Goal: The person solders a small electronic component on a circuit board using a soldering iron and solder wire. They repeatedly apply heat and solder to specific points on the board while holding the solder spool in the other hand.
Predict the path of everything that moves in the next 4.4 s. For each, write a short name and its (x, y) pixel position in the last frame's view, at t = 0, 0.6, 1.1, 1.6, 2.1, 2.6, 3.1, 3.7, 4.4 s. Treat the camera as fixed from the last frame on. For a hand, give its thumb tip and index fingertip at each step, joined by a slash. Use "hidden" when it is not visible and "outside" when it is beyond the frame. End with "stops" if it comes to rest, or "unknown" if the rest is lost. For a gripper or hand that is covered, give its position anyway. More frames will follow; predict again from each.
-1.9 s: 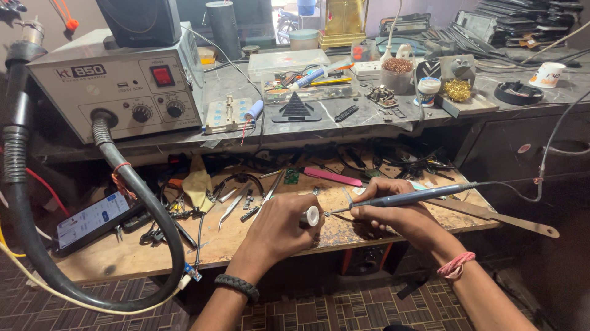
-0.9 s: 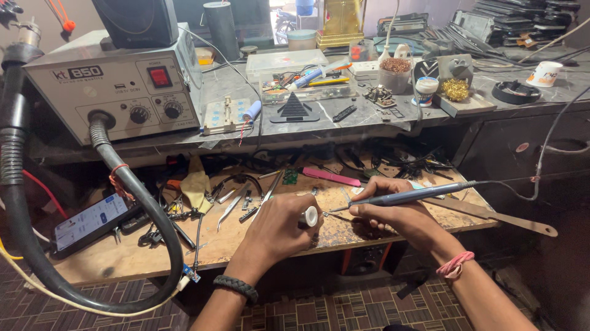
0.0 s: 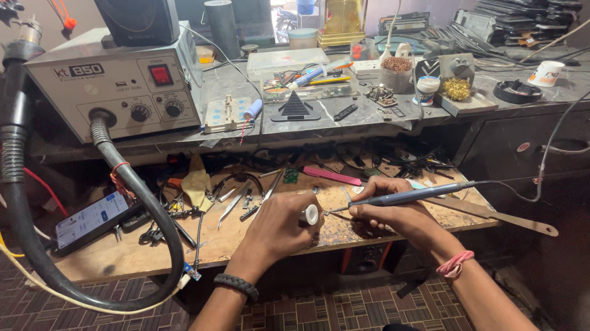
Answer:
white solder wire spool: (310, 215) (311, 213) (294, 199) (293, 218) (296, 218) (296, 218) (296, 218) (296, 218) (302, 200)
left hand: (317, 219)/(311, 215) (318, 220)/(308, 209) (321, 200)/(297, 199) (322, 217)/(299, 194) (128, 237)/(106, 230) (144, 217)/(128, 200) (137, 220)/(109, 194) (298, 225)/(281, 194) (311, 206)/(303, 199)
right hand: (353, 211)/(357, 206) (356, 204)/(360, 200) (357, 203)/(361, 201) (360, 201)/(365, 201) (361, 202)/(364, 200) (358, 206)/(359, 203) (359, 207)/(359, 202) (357, 206)/(355, 199) (358, 202)/(356, 196)

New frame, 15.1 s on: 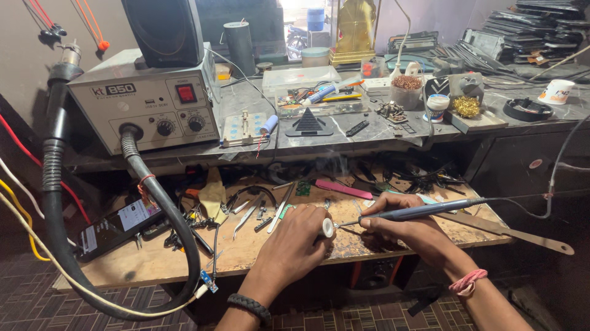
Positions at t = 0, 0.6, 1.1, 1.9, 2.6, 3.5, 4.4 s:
white solder wire spool: (325, 228) (322, 222) (323, 225) (320, 219) (318, 215) (322, 223) (318, 217)
left hand: (326, 240)/(320, 229) (328, 232)/(319, 222) (332, 234)/(318, 226) (323, 230)/(315, 217) (316, 223)/(312, 219) (324, 234)/(318, 219) (323, 228)/(315, 216)
right hand: (364, 222)/(365, 221) (368, 216)/(369, 214) (370, 208)/(373, 215) (376, 199)/(364, 200) (372, 209)/(366, 206) (371, 209)/(363, 206) (367, 218)/(368, 209)

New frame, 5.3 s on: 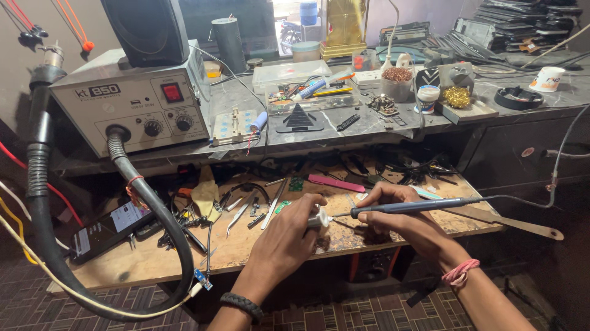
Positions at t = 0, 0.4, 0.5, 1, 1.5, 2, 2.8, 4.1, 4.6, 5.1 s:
white solder wire spool: (318, 220) (317, 219) (317, 219) (318, 219) (318, 219) (317, 221) (318, 223) (317, 222) (307, 210) (305, 211)
left hand: (322, 229)/(319, 202) (317, 229)/(319, 202) (318, 229)/(319, 202) (318, 229)/(318, 202) (318, 229)/(317, 202) (318, 230)/(317, 203) (312, 232)/(318, 204) (317, 231)/(318, 203) (308, 222)/(307, 200) (304, 221)/(305, 203)
right hand: (361, 216)/(360, 211) (361, 216)/(360, 211) (361, 216)/(360, 211) (360, 217)/(360, 212) (361, 217)/(359, 211) (361, 216)/(360, 211) (359, 217)/(360, 212) (361, 215)/(363, 211) (365, 207)/(365, 206) (365, 204)/(367, 209)

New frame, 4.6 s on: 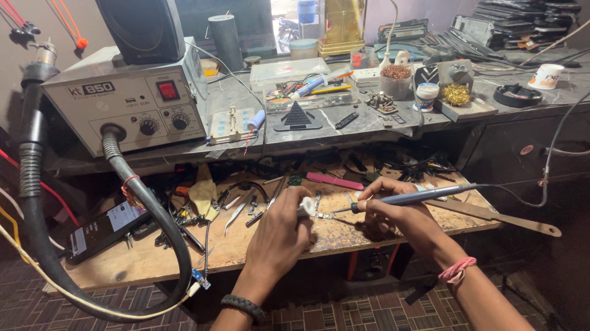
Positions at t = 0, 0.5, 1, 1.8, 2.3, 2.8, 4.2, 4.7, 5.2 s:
blue soldering iron: (409, 197) (408, 197) (413, 197) (412, 197) (412, 196) (411, 197) (416, 201) (416, 200) (432, 205)
white solder wire spool: (305, 208) (303, 209) (271, 196) (291, 193) stops
left hand: (306, 220)/(305, 197) (302, 219)/(303, 201) (286, 189)/(281, 194) (293, 200)/(295, 182) (290, 207)/(299, 186) (318, 220)/(312, 217) (310, 216)/(302, 199) (318, 221)/(315, 216) (318, 221)/(314, 195)
right hand: (363, 204)/(363, 204) (363, 202)/(365, 207) (364, 200)/(366, 205) (364, 200)/(366, 205) (364, 199)/(365, 204) (365, 199)/(366, 202) (367, 201)/(364, 201) (367, 202)/(363, 202) (383, 195)/(378, 192)

